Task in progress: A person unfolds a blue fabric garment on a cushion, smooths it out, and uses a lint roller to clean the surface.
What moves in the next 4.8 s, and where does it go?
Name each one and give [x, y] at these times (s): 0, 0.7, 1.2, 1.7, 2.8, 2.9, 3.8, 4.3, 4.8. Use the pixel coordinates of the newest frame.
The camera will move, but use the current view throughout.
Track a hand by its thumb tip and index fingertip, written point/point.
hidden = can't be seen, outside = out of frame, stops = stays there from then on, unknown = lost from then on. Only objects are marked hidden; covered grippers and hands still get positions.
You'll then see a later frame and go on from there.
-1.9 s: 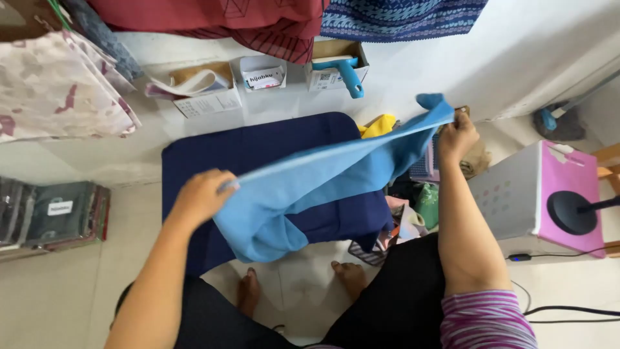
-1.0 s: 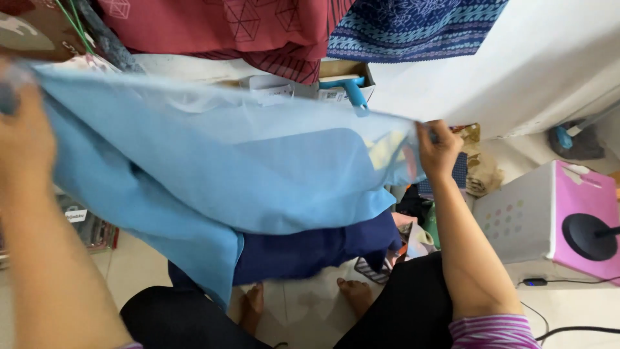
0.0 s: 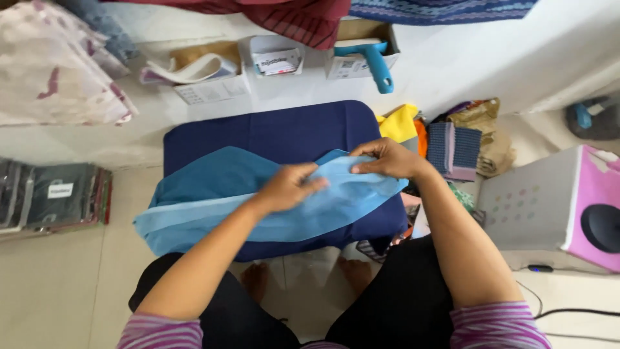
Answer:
light blue sheer fabric garment: [262, 194] [288, 208] [298, 204] [285, 204] [236, 199] stops
left hand: [325, 187]/[320, 182] [312, 289]/[319, 289] [397, 204]/[388, 197] [370, 143]/[369, 144] [283, 142]/[286, 149] [287, 145]/[292, 150] [295, 161]/[300, 153] [299, 158]/[294, 152] [301, 159]/[298, 160]
right hand: [349, 171]/[343, 166] [460, 228]/[422, 207] [468, 257]/[437, 245] [428, 190]/[417, 184] [298, 153]/[299, 145] [296, 151]/[297, 146] [299, 145]/[295, 142] [304, 138]/[303, 138] [315, 131]/[314, 130]

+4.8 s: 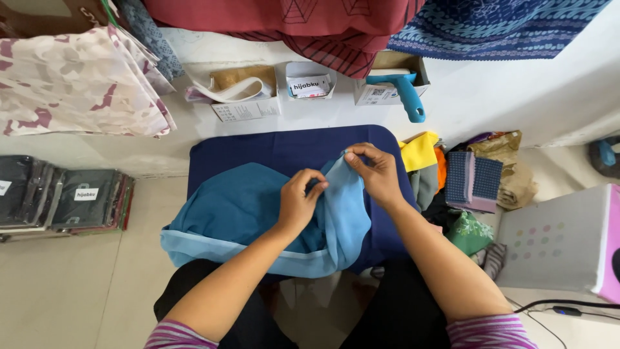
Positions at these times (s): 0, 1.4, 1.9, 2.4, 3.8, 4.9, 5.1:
light blue sheer fabric garment: [266, 215] [278, 214] [310, 219] [318, 201] [325, 193] [320, 192] [318, 196]
left hand: [328, 182]/[325, 182] [357, 232]/[346, 229] [350, 197]/[341, 196] [323, 232]/[316, 225] [275, 169]/[276, 170] [265, 185]/[269, 180] [276, 188]/[273, 184]
right hand: [345, 156]/[344, 155] [395, 137]/[393, 137] [449, 140]/[449, 139] [502, 132]/[501, 133] [522, 135]/[518, 138] stops

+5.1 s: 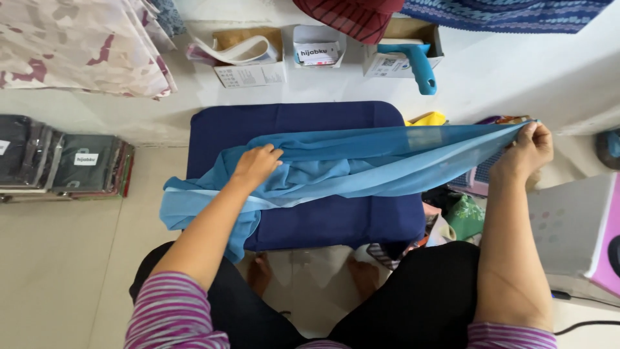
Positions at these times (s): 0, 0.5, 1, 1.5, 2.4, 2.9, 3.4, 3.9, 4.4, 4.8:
light blue sheer fabric garment: [320, 173] [323, 153] [323, 155] [323, 162] [333, 178] [328, 180] [337, 180] [332, 173] [326, 169] [324, 167]
left hand: [277, 163]/[275, 159] [223, 96]/[232, 99] [201, 124]/[197, 90] [164, 118]/[182, 100] [252, 204]/[257, 211] [251, 213]/[253, 202] [221, 171]/[215, 166] [174, 138]/[172, 141] [161, 131]/[167, 128] [181, 124]/[180, 121]
right hand: [535, 124]/[529, 125] [524, 118]/[519, 118] [527, 111]/[524, 113] [551, 112]/[546, 115] [530, 130]/[526, 135] [524, 132]/[519, 135] [529, 132]/[524, 134] [537, 119]/[532, 124] [542, 117]/[532, 127] [553, 122]/[541, 130]

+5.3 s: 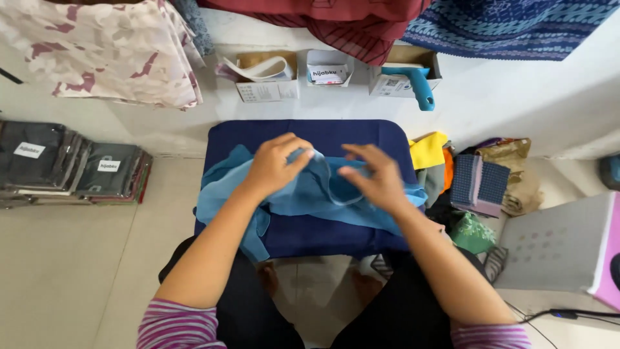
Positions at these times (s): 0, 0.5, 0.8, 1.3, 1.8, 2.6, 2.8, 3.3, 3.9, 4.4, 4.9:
light blue sheer fabric garment: [305, 189] [314, 190] [336, 183] [370, 168] [344, 187] [356, 188] [357, 188] [346, 181] [353, 193] stops
left hand: [310, 152]/[312, 151] [306, 172]/[306, 165] [278, 166]/[278, 159] [198, 136]/[197, 142] [217, 222]/[216, 223] [291, 135]/[286, 126] [307, 129]/[297, 122] [266, 123]/[261, 124] [265, 203]/[265, 202] [257, 191]/[262, 199] [264, 212]/[265, 200]
right hand: [341, 170]/[345, 147] [368, 144]/[362, 149] [456, 115]/[447, 121] [516, 125]/[510, 130] [454, 175]/[452, 178] [458, 187]/[457, 196] [456, 186]/[455, 195] [452, 179]/[450, 184] [440, 177]/[441, 184] stops

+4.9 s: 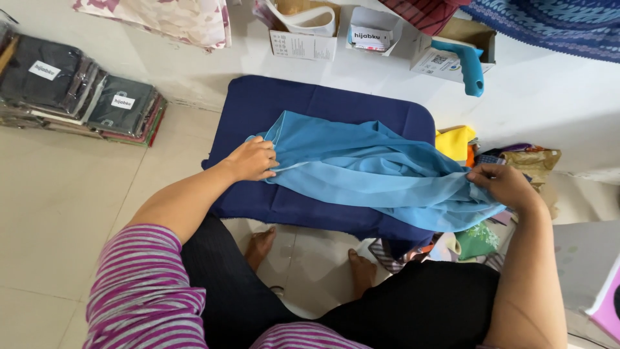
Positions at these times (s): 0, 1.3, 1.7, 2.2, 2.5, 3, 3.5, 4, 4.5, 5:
light blue sheer fabric garment: [368, 172] [362, 162] [360, 161] [361, 159] [350, 151] [345, 163] [367, 178] [354, 141] [327, 144] [222, 21]
left hand: [274, 175]/[277, 163] [223, 89]/[225, 86] [226, 91]/[225, 88] [226, 87]/[222, 84] [189, 70]/[187, 68] [174, 67]/[166, 64] [384, 161]/[385, 151] [212, 53]/[214, 57] [156, 54]/[159, 57] outside
right hand: [468, 174]/[467, 182] [483, 151]/[482, 157] [483, 153]/[482, 157] [484, 152]/[480, 153] [468, 148]/[465, 145] [454, 143]/[447, 134] [405, 150]/[397, 139] [535, 134]/[518, 137] [481, 162]/[477, 144] outside

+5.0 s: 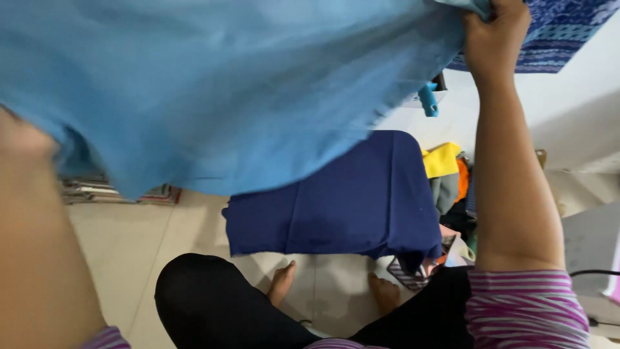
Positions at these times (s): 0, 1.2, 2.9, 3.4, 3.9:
light blue sheer fabric garment: [232, 87] [335, 202] [312, 218] [307, 220] [314, 198]
left hand: [33, 101]/[45, 82] [328, 204]/[326, 205] [92, 149]/[62, 154] [86, 129]/[64, 126] [105, 107]/[71, 90]
right hand: [467, 17]/[472, 11] [427, 147]/[432, 149] [616, 126]/[606, 126] outside/[614, 132] outside

